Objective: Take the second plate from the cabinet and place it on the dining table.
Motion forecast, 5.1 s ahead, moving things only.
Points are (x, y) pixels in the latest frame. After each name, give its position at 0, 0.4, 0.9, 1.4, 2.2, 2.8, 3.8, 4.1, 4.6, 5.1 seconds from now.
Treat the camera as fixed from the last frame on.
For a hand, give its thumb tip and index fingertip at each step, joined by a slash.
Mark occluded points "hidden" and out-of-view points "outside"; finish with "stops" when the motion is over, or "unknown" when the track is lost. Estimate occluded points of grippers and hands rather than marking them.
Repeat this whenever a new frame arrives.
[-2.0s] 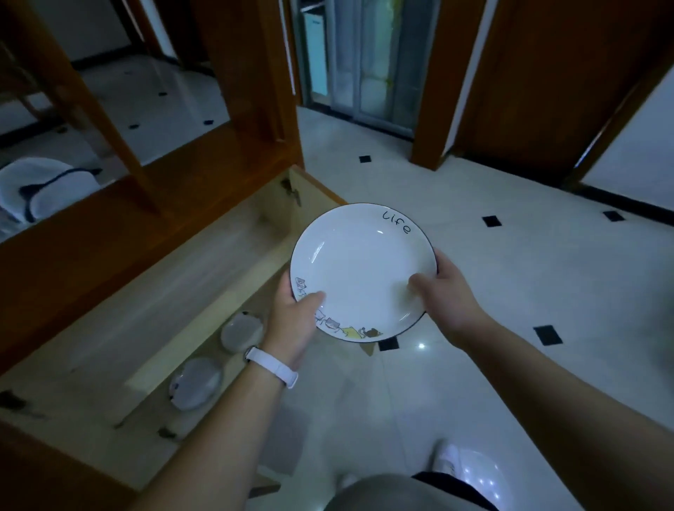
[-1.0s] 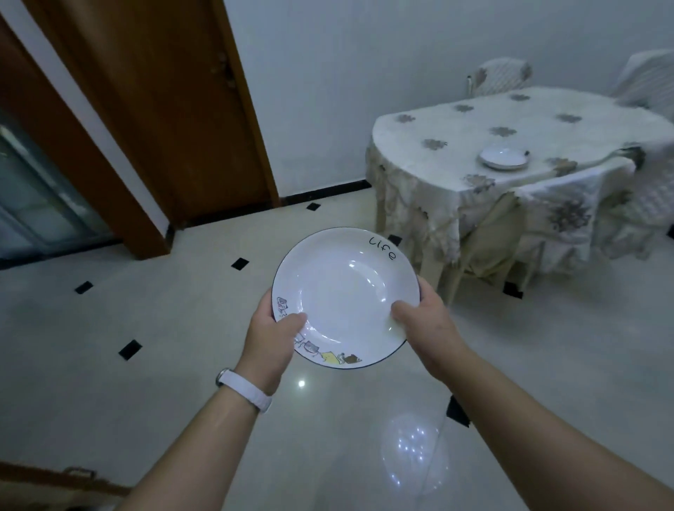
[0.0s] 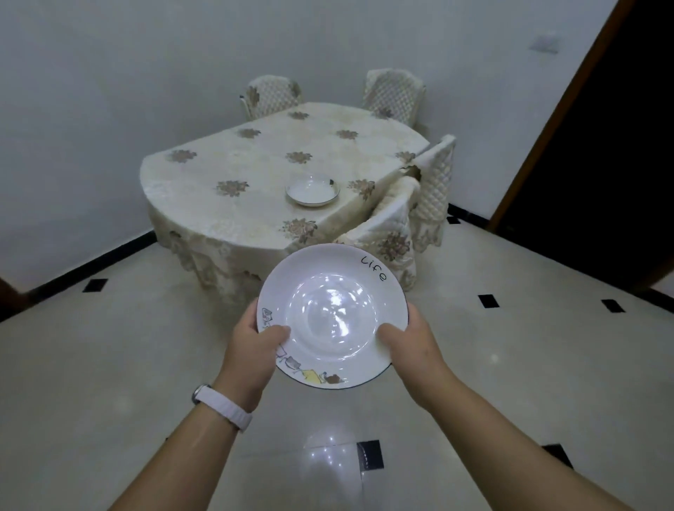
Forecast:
white 'Life' plate with cartoon cats: (333, 316) (368, 271) (457, 244) (541, 201) (528, 158) (472, 129) (421, 119) (399, 124) (379, 136) (375, 157)
left hand: (286, 332)/(291, 299) (327, 273)/(335, 247) (426, 238)/(435, 212) (520, 192)/(531, 173) (507, 151)/(515, 139) (460, 124)/(459, 114) (422, 118)/(413, 110) (399, 125)/(389, 117) (378, 135)/(372, 125) (374, 154)/(366, 154)
right hand: (384, 335)/(373, 302) (409, 286)/(404, 261) (498, 255)/(492, 236) (585, 210)/(584, 195) (559, 156)/(559, 146) (501, 124)/(498, 114) (441, 110)/(435, 103) (418, 112)/(410, 106) (395, 124)/(387, 122) (388, 144)/(382, 142)

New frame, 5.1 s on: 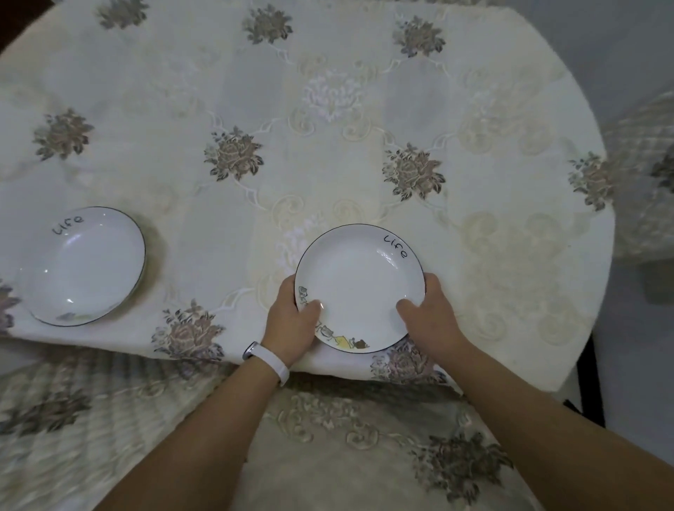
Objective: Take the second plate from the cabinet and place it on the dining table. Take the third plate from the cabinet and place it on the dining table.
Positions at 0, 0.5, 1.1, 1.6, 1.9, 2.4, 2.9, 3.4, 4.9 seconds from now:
left hand: (315, 300)/(310, 278) (314, 302)/(307, 288) (291, 314)/(276, 277) (246, 417)/(234, 360) outside/(177, 501) outside unknown
right hand: (403, 302)/(408, 281) (401, 303)/(407, 287) (408, 301)/(420, 270) (359, 364)/(361, 314) (311, 477)/(303, 410) outside unknown

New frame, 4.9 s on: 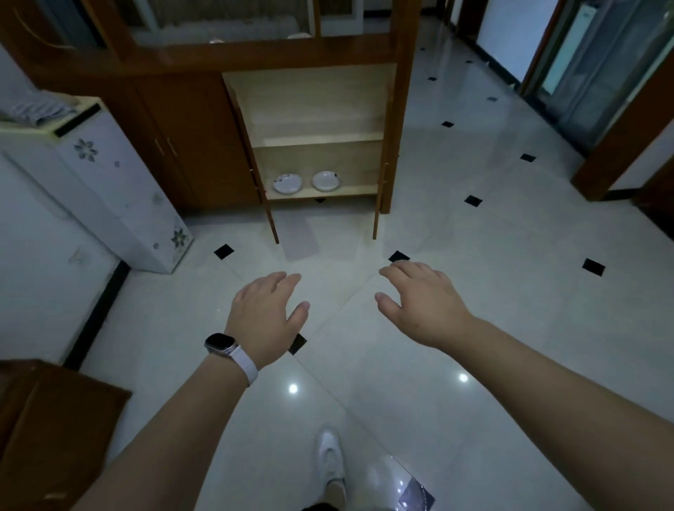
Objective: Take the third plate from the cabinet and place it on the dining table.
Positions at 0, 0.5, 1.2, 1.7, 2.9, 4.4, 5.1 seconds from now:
left hand: (304, 301)/(293, 281) (273, 198)/(270, 185) (318, 119)/(311, 115) (313, 98)/(308, 99) (312, 167)/(309, 167) (315, 185)/(315, 184) (310, 177)/(311, 174)
right hand: (379, 292)/(382, 270) (323, 192)/(330, 182) (348, 113)/(349, 113) (340, 97)/(341, 98) (328, 159)/(332, 159) (337, 183)/(335, 182) (335, 177)/(333, 174)

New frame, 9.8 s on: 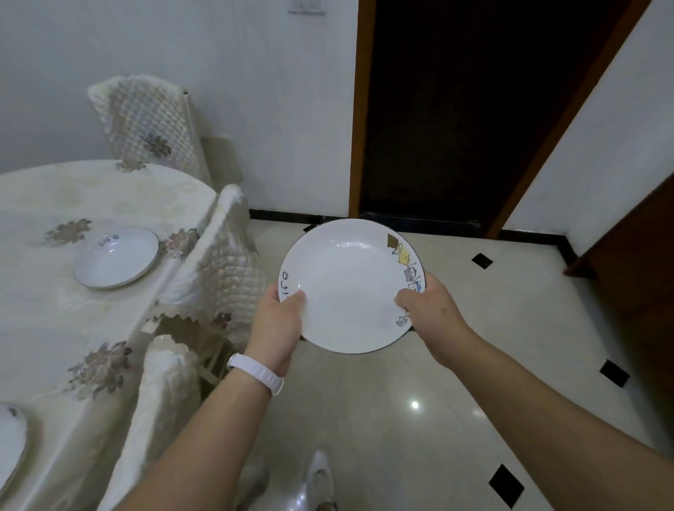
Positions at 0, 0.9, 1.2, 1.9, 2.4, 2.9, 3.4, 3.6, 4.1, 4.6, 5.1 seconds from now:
white 'Life' plate with cartoon cats: (352, 286) (340, 144) (331, 107) (218, 88) (154, 93) (116, 107) (95, 125) (92, 140) (96, 169) stops
left hand: (300, 295)/(308, 282) (312, 152)/(316, 142) (308, 113)/(307, 107) (197, 101)/(194, 94) (139, 111)/(135, 103) (107, 121)/(102, 118) (94, 140)/(89, 140) (92, 153)/(88, 154) (96, 181)/(96, 182) (97, 182)/(99, 186) (80, 159)/(66, 170)
right hand: (402, 299)/(386, 280) (370, 145)/(363, 135) (358, 110)/(350, 100) (243, 84)/(231, 80) (177, 86)/(166, 85) (132, 100)/(120, 100) (107, 117)/(95, 116) (103, 133)/(92, 133) (104, 160)/(98, 161) (103, 161)/(102, 164) (82, 136)/(74, 141)

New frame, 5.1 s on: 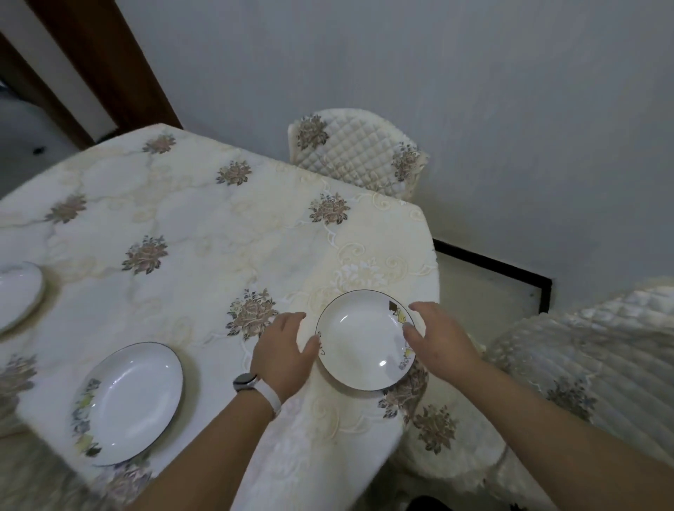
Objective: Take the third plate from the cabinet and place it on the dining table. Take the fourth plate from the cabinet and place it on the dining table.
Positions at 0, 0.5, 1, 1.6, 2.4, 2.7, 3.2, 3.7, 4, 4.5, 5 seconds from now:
left hand: (315, 335)/(303, 314) (283, 421)/(260, 376) outside unknown
right hand: (406, 323)/(410, 306) (359, 380)/(345, 336) outside outside unknown

